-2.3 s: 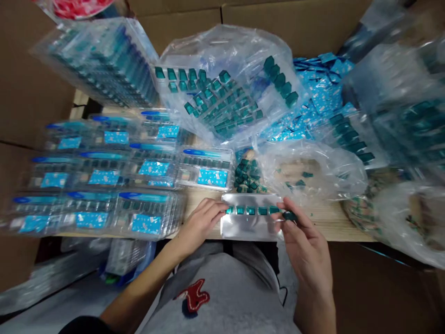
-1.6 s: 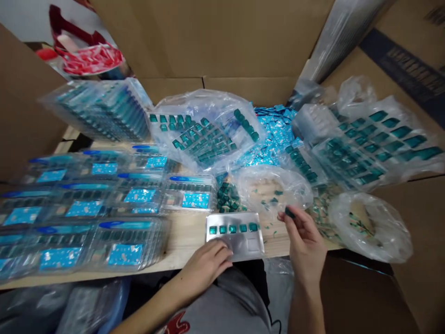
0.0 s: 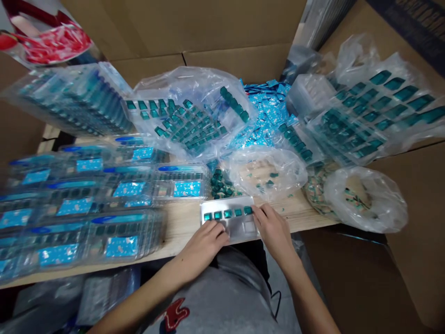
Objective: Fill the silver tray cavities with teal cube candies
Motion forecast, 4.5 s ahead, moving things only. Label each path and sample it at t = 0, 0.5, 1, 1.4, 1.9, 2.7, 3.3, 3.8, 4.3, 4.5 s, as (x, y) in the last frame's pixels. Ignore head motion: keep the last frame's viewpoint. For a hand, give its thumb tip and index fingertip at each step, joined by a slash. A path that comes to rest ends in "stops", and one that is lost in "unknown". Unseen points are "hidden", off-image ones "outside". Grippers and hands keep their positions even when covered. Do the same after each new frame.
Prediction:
clear tray with five teal pieces: (229, 218) (229, 218) (229, 217) (226, 220) (155, 105) (155, 109) stops
small bunch of teal pieces: (267, 219) (280, 221) (272, 236) (272, 232) (272, 226) (255, 219) (305, 191) (281, 203) stops
nearly empty clear plastic bag: (267, 173) (267, 173) (267, 173) (267, 173) (267, 173) (267, 173) (267, 173) (260, 168) (255, 165) (256, 162)
left hand: (228, 240)/(226, 244) (225, 237)/(226, 242) (222, 241)/(226, 245) (216, 249)/(231, 240) (156, 115)/(164, 110) (139, 121)/(149, 111) (247, 206)/(259, 203) unknown
right hand: (256, 214)/(247, 211) (272, 212)/(269, 217) (268, 218)/(260, 209) (271, 228)/(263, 218) (271, 227)/(268, 214) (253, 223)/(259, 213) (301, 193)/(310, 189) (278, 198)/(275, 198) (281, 198)/(277, 198) (286, 203)/(278, 200)

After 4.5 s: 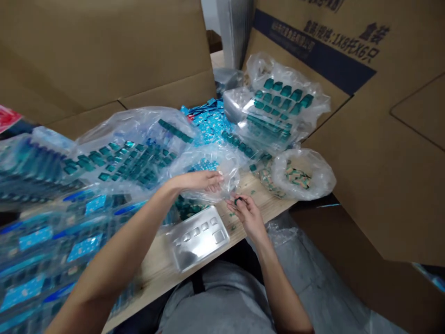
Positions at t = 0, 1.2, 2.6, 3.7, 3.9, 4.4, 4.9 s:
small bunch of teal pieces: (238, 200) (229, 196) (231, 191) (240, 176) (237, 179) (253, 197) (256, 192)
left hand: (226, 182)/(226, 187) (222, 185)/(219, 178) (192, 242)/(192, 224) (183, 215)/(189, 201) (185, 200)/(192, 189) (171, 189)/(179, 188) (179, 197)/(189, 194)
right hand: (238, 200)/(237, 199) (228, 191)/(229, 186) (221, 196)/(222, 189) (230, 178)/(233, 173) (229, 184)/(231, 177) (251, 195)/(253, 194) (253, 193)/(251, 187)

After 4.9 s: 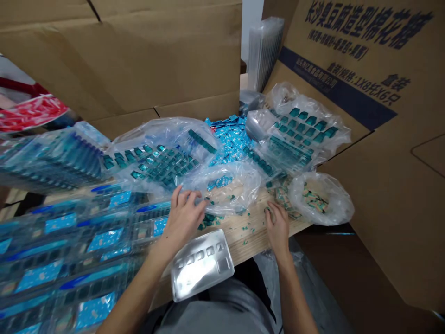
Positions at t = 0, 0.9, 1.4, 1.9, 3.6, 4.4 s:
silvery stack of empty trays: (202, 264) (202, 264) (202, 264) (212, 251) (214, 243) (216, 248)
left hand: (200, 205)/(208, 203) (210, 212)/(215, 199) (191, 224)/(193, 209) (195, 271)/(183, 247) (135, 246)/(146, 231) (188, 263)/(187, 251)
right hand: (267, 210)/(264, 203) (246, 210)/(250, 191) (235, 216)/(234, 201) (230, 250)/(232, 230) (257, 215)/(255, 206) (296, 218)/(292, 215)

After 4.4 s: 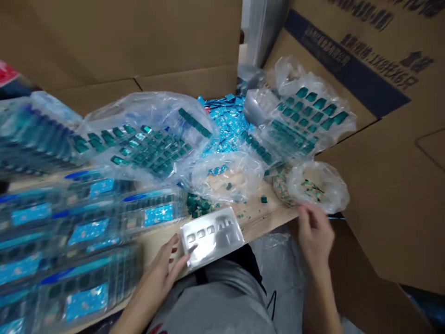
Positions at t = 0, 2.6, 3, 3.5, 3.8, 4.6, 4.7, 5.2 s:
silvery stack of empty trays: (212, 238) (246, 213) stops
plastic bag of tan and green pieces: (311, 187) (184, 332) (172, 279) (183, 255) (177, 255) (165, 251) stops
small stack of tan and green pieces: hidden hidden hidden hidden hidden (178, 249) (161, 256) (157, 259)
right hand: (295, 208)/(290, 204) outside/(211, 313) (193, 268)/(194, 256) (202, 239)/(207, 222) (193, 241)/(196, 220) (194, 243)/(183, 226) (177, 257)/(166, 238) (169, 264)/(157, 251)

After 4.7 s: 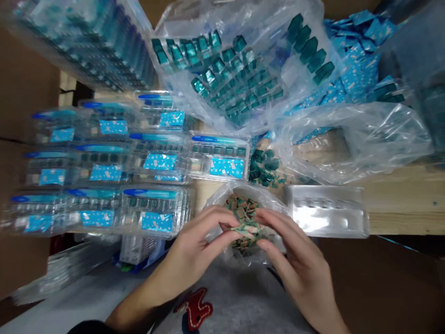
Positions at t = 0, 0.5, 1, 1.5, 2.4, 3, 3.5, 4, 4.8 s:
small stack of tan and green pieces: (247, 230) (249, 237) (252, 243) (250, 253) (252, 255) (253, 246) (220, 218) (214, 222) (235, 236)
left hand: (240, 233)/(241, 231) (242, 238)/(246, 236) (245, 246)/(255, 243) (238, 248)/(249, 251) (249, 257)/(253, 250) (248, 248)/(253, 245) (218, 222)/(221, 215) (214, 225)/(216, 218) (226, 237)/(240, 221)
right hand: (263, 239)/(259, 215) (256, 245)/(259, 232) (258, 244)/(259, 238) (255, 251)/(257, 246) (257, 249)/(256, 245) (255, 249)/(260, 238) (259, 230)/(253, 225) (247, 232)/(239, 232) (238, 250)/(235, 232)

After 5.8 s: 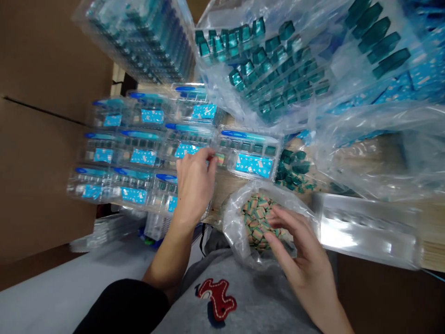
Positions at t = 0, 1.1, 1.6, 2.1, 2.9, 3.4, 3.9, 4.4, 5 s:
small stack of tan and green pieces: hidden hidden hidden (263, 219) (247, 207) (252, 211) (265, 222) (272, 227) (237, 207)
left hand: (216, 160)/(219, 155) (216, 160)/(223, 159) (197, 172)/(205, 168) (254, 219)/(262, 218) (237, 207)/(244, 203) (247, 212)/(248, 208) (261, 223)/(262, 224) (259, 227)/(277, 223) (231, 206)/(236, 198)
right hand: (270, 232)/(268, 206) (255, 209)/(246, 206) (253, 217)/(246, 219) (266, 227)/(260, 214) (259, 229)/(248, 225) (263, 234)/(269, 235) (271, 234)/(273, 228) (272, 233)/(274, 221) (254, 223)/(245, 222)

